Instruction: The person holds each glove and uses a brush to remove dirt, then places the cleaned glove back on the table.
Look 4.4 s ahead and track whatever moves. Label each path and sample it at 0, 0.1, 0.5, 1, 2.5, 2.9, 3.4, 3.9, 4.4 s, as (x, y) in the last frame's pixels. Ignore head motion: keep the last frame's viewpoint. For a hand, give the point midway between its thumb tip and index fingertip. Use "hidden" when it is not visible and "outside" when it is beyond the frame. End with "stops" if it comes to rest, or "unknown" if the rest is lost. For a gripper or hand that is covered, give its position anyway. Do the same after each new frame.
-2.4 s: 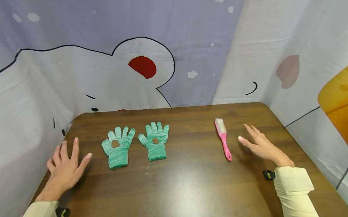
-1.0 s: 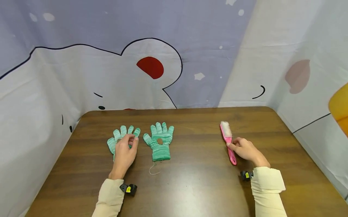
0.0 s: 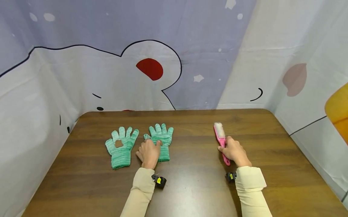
green knit glove: (162, 141) (161, 141) (165, 141) (169, 142) (169, 133) (167, 133) (166, 133) (167, 132) (169, 134)
pink brush with white bristles: (222, 142) (221, 142) (219, 143) (209, 142) (185, 134) (183, 134) (181, 135) (185, 132) (188, 133)
left hand: (158, 143) (157, 142) (160, 140) (163, 139) (171, 127) (169, 127) (168, 126) (167, 126) (169, 128)
right hand: (221, 146) (221, 146) (218, 146) (207, 144) (183, 138) (179, 136) (177, 137) (179, 136) (182, 135)

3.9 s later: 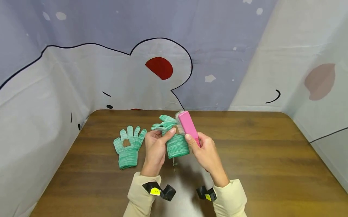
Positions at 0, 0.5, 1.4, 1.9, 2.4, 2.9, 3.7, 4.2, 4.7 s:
pink brush with white bristles: (194, 136) (197, 137) (203, 135) (192, 139) (194, 137) (216, 133) (197, 136) (191, 138) (195, 136)
right hand: (187, 139) (191, 138) (198, 130) (185, 136) (188, 129) (209, 125) (192, 129) (185, 130) (190, 130)

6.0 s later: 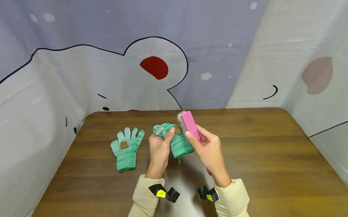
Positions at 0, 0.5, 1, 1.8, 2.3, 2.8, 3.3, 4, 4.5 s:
green knit glove: (177, 138) (175, 138) (175, 139) (175, 138) (172, 136) stops
pink brush with white bristles: (195, 136) (189, 138) (189, 137) (202, 132) (193, 133) (185, 138) (186, 137) (197, 133) (185, 137)
left hand: (174, 129) (175, 128) (173, 129) (168, 128) (167, 126) (170, 127) (166, 129) (167, 130) (171, 128)
right hand: (188, 130) (182, 132) (183, 132) (196, 128) (189, 129) (179, 134) (181, 134) (193, 129) (180, 133)

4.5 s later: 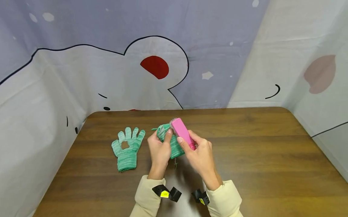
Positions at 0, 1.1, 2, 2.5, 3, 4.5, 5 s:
green knit glove: (172, 139) (175, 138) (172, 138) (173, 138) (167, 134) (173, 137) (175, 137)
pink brush with white bristles: (186, 137) (198, 133) (187, 136) (190, 135) (213, 131) (191, 135) (193, 134)
left hand: (172, 128) (172, 129) (172, 128) (171, 128) (164, 127) (170, 128) (169, 128)
right hand: (181, 133) (194, 128) (182, 134) (185, 133) (207, 127) (187, 132) (188, 131)

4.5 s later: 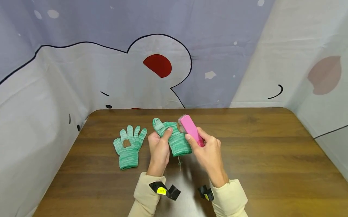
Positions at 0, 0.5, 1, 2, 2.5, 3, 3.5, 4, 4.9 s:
pink brush with white bristles: (194, 134) (196, 134) (198, 134) (195, 135) (200, 133) (211, 132) (199, 134) (189, 136) (190, 137)
left hand: (172, 126) (171, 127) (168, 127) (167, 126) (169, 128) (170, 127) (172, 127) (164, 126) (174, 129)
right hand: (190, 131) (191, 130) (193, 131) (191, 132) (196, 131) (207, 129) (194, 132) (183, 135) (184, 136)

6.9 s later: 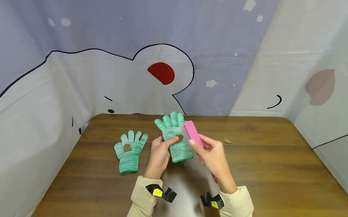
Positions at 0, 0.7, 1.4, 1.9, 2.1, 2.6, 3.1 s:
pink brush with white bristles: (197, 141) (195, 139) (193, 141) (202, 139) (217, 137) (200, 138) (192, 141)
right hand: (191, 137) (190, 137) (188, 138) (198, 136) (210, 133) (195, 136) (187, 139)

